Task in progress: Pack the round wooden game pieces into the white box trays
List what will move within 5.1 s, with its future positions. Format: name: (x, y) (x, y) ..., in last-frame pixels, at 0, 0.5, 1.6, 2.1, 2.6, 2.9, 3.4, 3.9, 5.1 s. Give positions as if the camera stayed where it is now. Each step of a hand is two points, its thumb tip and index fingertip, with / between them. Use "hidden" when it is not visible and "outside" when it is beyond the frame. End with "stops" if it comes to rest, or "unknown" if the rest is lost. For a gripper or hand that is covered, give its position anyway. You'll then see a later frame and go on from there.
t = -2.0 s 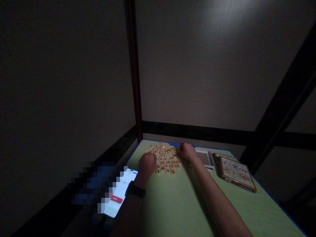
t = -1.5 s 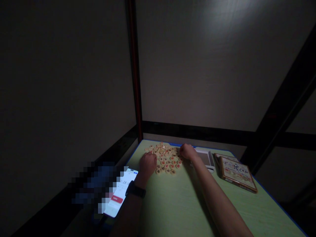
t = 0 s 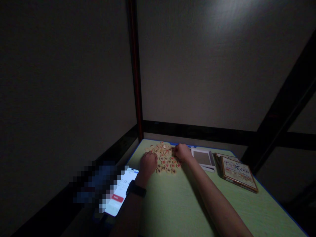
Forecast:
right hand: (177, 152)/(174, 153) (171, 152)/(171, 152) (174, 155)/(169, 155) (171, 157)/(170, 156) (172, 155)/(170, 154) (173, 155)/(170, 155) (168, 156)/(166, 155) (173, 157)/(168, 158) (168, 154)/(164, 154)

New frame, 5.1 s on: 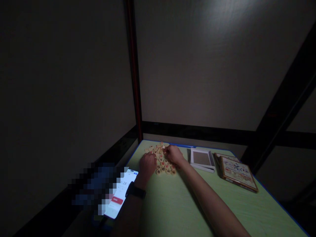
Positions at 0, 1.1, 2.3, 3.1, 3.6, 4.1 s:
left hand: (154, 159)/(155, 158) (152, 159)/(155, 158) (154, 159)/(155, 158) (172, 165)/(171, 163) (188, 188)/(184, 185) (186, 184)/(183, 185)
right hand: (168, 155)/(164, 155) (163, 153)/(161, 153) (185, 155)/(182, 154) unknown

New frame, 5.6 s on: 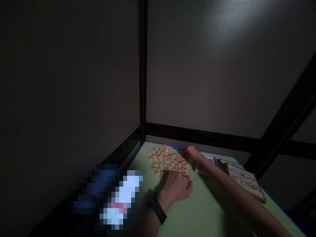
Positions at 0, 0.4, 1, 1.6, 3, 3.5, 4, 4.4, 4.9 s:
left hand: (189, 181)/(185, 182) (155, 156)/(156, 151) (154, 162)/(157, 161) (156, 163)/(158, 161) (157, 161)/(157, 161) (155, 164)/(159, 161) (155, 163)/(160, 159) (155, 161)/(158, 159) (155, 164)/(157, 163)
right hand: (185, 155)/(182, 157) (170, 154)/(167, 155) (166, 156)/(163, 158) (162, 159)/(159, 160) (171, 150)/(167, 148) (169, 153)/(164, 152) (167, 147)/(167, 145) (169, 154)/(169, 149) (170, 155)/(169, 151)

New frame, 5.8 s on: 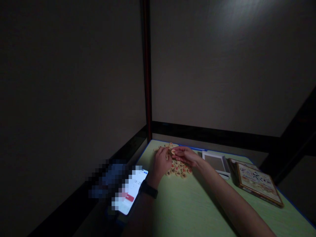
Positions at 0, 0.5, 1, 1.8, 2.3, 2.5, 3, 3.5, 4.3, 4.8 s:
round wooden game piece: (173, 152) (164, 149) hidden hidden hidden hidden hidden hidden hidden hidden
left hand: (167, 155)/(169, 149) (162, 152)/(165, 149) (156, 159)/(158, 158) (165, 159)/(167, 159) (185, 169)/(184, 170) (188, 175)/(187, 175) (190, 176)/(190, 165) (188, 174)/(187, 173) stops
right hand: (173, 154)/(173, 150) (173, 154)/(173, 150) (177, 146)/(180, 146) (178, 147)/(180, 145) (179, 154)/(178, 154) (178, 153)/(177, 155) (156, 164)/(156, 164) (172, 149)/(173, 145) (175, 150)/(175, 148) (172, 152)/(169, 152)

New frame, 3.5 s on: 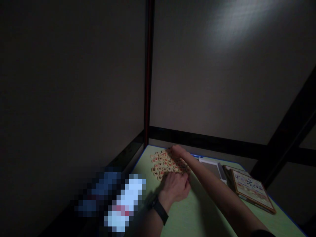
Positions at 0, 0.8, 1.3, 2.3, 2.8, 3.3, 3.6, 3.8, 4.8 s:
left hand: (187, 182)/(185, 180) (186, 181)/(185, 180) (186, 181)/(184, 180) (187, 182)/(185, 181) (187, 181)/(185, 180) (187, 182)/(185, 180) (188, 182)/(186, 181) (187, 182)/(186, 181) (180, 174)/(177, 173)
right hand: (169, 155)/(169, 151) (172, 156)/(172, 154) (169, 158)/(166, 158) (170, 152)/(168, 151) (169, 154)/(169, 152) (167, 155)/(163, 157) (169, 156)/(165, 157) (170, 158)/(166, 158) (166, 157)/(163, 157)

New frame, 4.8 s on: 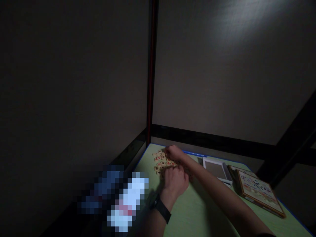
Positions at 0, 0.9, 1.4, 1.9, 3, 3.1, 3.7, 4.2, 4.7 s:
round wooden game piece: hidden hidden hidden hidden (164, 151) (163, 151) (170, 148) stops
left hand: (184, 173)/(181, 172) (183, 176)/(179, 178) (186, 178)/(183, 180) (186, 178)/(184, 180) (160, 156)/(161, 158) (158, 154)/(159, 156) (153, 154)/(156, 156) (153, 155)/(155, 157) (158, 157)/(160, 158)
right hand: (169, 156)/(166, 156) (165, 159)/(163, 160) (159, 159)/(155, 159) (158, 158)/(155, 159) (165, 154)/(163, 155) (165, 154)/(163, 155) (172, 151)/(168, 151) (177, 150)/(174, 150) (176, 151)/(173, 152)

